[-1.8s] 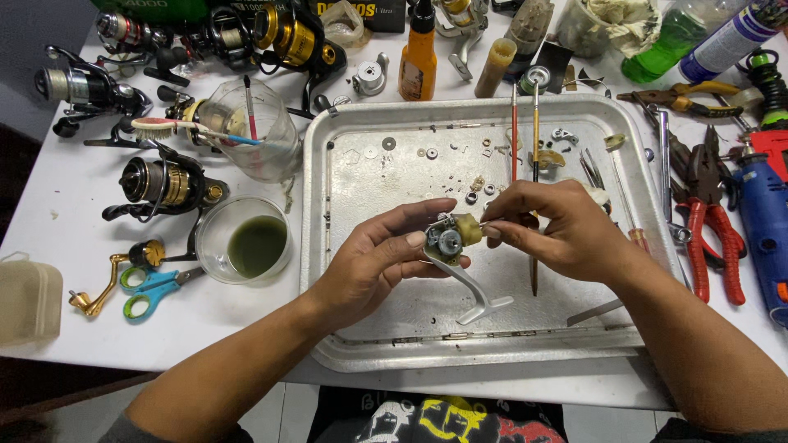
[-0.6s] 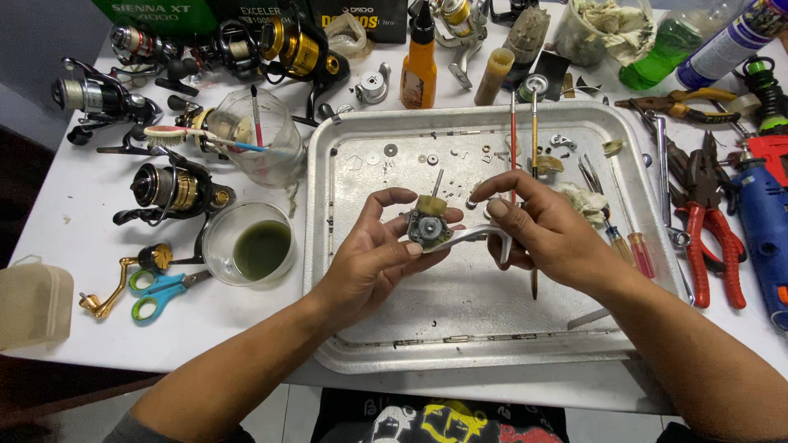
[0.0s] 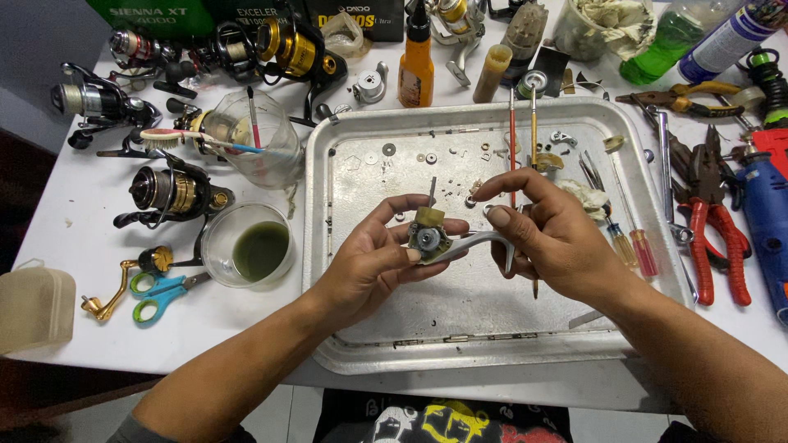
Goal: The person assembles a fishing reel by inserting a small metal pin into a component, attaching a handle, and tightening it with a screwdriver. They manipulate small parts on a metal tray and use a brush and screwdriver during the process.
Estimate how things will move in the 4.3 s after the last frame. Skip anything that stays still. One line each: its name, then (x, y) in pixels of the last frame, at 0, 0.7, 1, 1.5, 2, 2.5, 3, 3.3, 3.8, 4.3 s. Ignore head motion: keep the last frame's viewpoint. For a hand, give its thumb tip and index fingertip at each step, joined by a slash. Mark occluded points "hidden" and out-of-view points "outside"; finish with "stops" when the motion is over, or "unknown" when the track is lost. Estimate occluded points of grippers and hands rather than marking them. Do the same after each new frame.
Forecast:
open fishing reel body with silver foot: (431, 240) (455, 249) (466, 267) (474, 286) (476, 286) (440, 256) (434, 257) (433, 258) (433, 253) (429, 245)
left hand: (422, 249)/(427, 206) (436, 272)/(437, 216) (444, 290)/(449, 217) (451, 311)/(465, 223) (449, 312)/(465, 221) (417, 245)/(438, 195) (412, 240)/(439, 191) (413, 239)/(440, 192) (412, 230)/(436, 193) (402, 228)/(419, 181)
right hand: (492, 211)/(479, 202) (496, 187)/(477, 188) (487, 198)/(471, 192) (489, 203)/(473, 187) (485, 206)/(470, 187) (504, 197)/(492, 188) (530, 234)/(503, 236) (531, 256)/(500, 249) (528, 248)/(494, 240) (517, 212)/(493, 194)

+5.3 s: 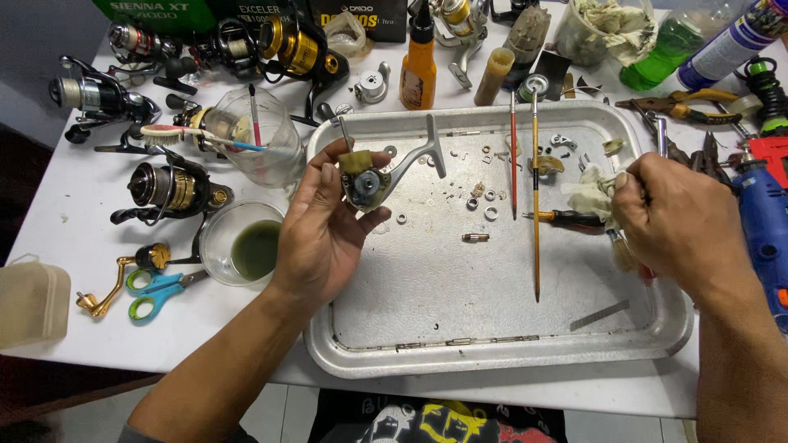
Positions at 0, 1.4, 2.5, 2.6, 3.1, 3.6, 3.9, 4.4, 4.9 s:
open fishing reel body with silver foot: (367, 183) (330, 178) (292, 154) (293, 156) (294, 155) (334, 177) (393, 219) (408, 236) (407, 236)
crumpled white rag: (596, 194) (565, 202) (587, 202) stops
left hand: (330, 168)/(347, 147) (277, 150)/(327, 131) (205, 126)/(283, 102) (205, 127)/(286, 102) (203, 127)/(287, 102) (260, 148)/(335, 124) (339, 193)/(400, 168) (360, 231)/(406, 185) (364, 230)/(404, 187)
right hand: (624, 183)/(642, 194) (536, 204)/(544, 185) (345, 260)/(349, 257) (341, 260)/(349, 257) (339, 261)/(339, 248) (420, 220)/(424, 219) (437, 236)/(443, 234) (422, 258)/(426, 253) (421, 263)/(420, 252)

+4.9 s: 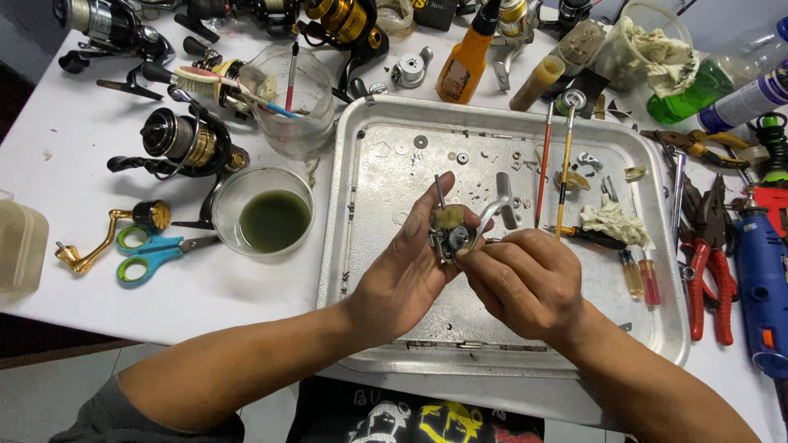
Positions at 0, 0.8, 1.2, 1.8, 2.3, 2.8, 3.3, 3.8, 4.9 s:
left hand: (416, 222)/(453, 182) (395, 204)/(454, 185) (428, 261)/(455, 177) (452, 262)/(451, 174) (458, 252)/(448, 171) (456, 252)/(448, 172) (459, 255)/(453, 173) stops
right hand: (466, 265)/(466, 253) (460, 274)/(462, 255) (472, 278)/(463, 250) (471, 277)/(461, 252) (472, 279)/(464, 251) (479, 280)/(471, 249) (483, 272)/(478, 255) (482, 280)/(475, 260) (487, 280)/(477, 258)

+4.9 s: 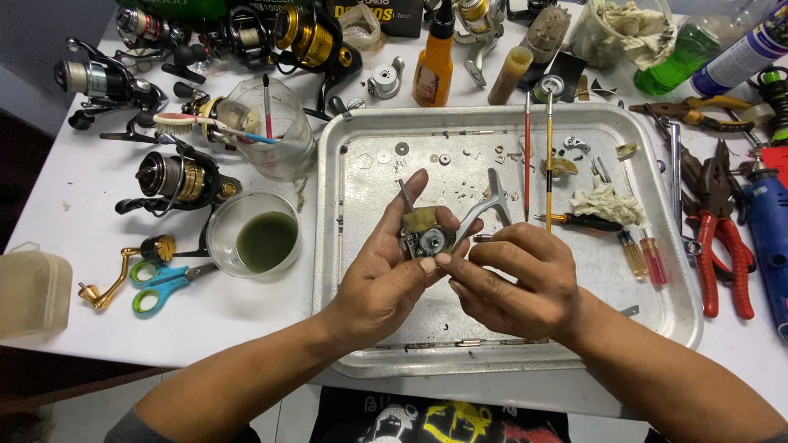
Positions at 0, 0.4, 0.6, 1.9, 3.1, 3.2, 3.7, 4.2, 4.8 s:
black and gold screwdriver: (585, 221) (585, 221) (585, 221) (595, 218) (487, 275) (487, 275) (482, 279) (480, 281) (478, 285)
right hand: (458, 278)/(445, 258) (459, 279)/(446, 256) (460, 276)/(447, 256) (591, 232)/(610, 216) (476, 280)/(485, 261) (476, 280)/(485, 261) (473, 283)/(485, 269) (470, 287)/(486, 269) (467, 294)/(491, 287)

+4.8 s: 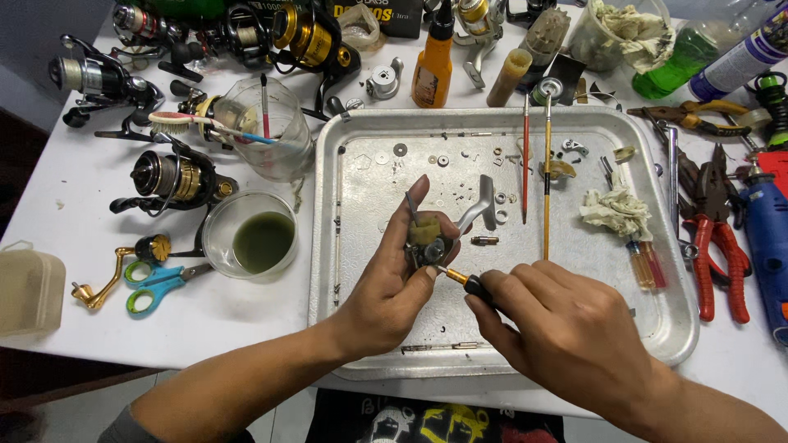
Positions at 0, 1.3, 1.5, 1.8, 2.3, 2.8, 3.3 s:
black and gold screwdriver: (477, 288) (479, 291) (479, 292) (479, 291) (476, 289) (474, 291) (501, 284)
right hand: (466, 296)/(489, 290) (468, 298)/(493, 294) (467, 303)/(491, 294) (468, 301)/(493, 297) (467, 301)/(490, 289) (469, 304)/(494, 302) (493, 298)/(500, 284)

